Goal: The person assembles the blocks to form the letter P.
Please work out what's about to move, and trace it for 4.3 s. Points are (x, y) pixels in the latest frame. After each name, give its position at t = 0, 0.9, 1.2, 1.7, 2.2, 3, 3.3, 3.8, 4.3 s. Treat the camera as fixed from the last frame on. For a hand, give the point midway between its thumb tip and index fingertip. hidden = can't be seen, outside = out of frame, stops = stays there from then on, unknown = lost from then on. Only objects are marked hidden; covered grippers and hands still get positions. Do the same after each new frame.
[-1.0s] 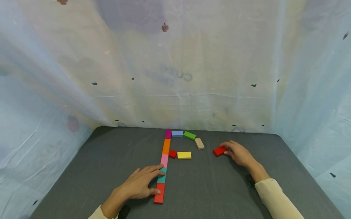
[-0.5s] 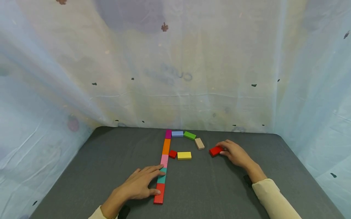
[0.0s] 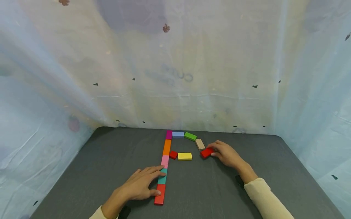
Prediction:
red rectangular block: (207, 153) (200, 154) stops
right hand: (207, 152) (200, 154) (199, 155) (199, 153) (195, 156) (188, 159) (192, 160) (194, 158) (194, 157)

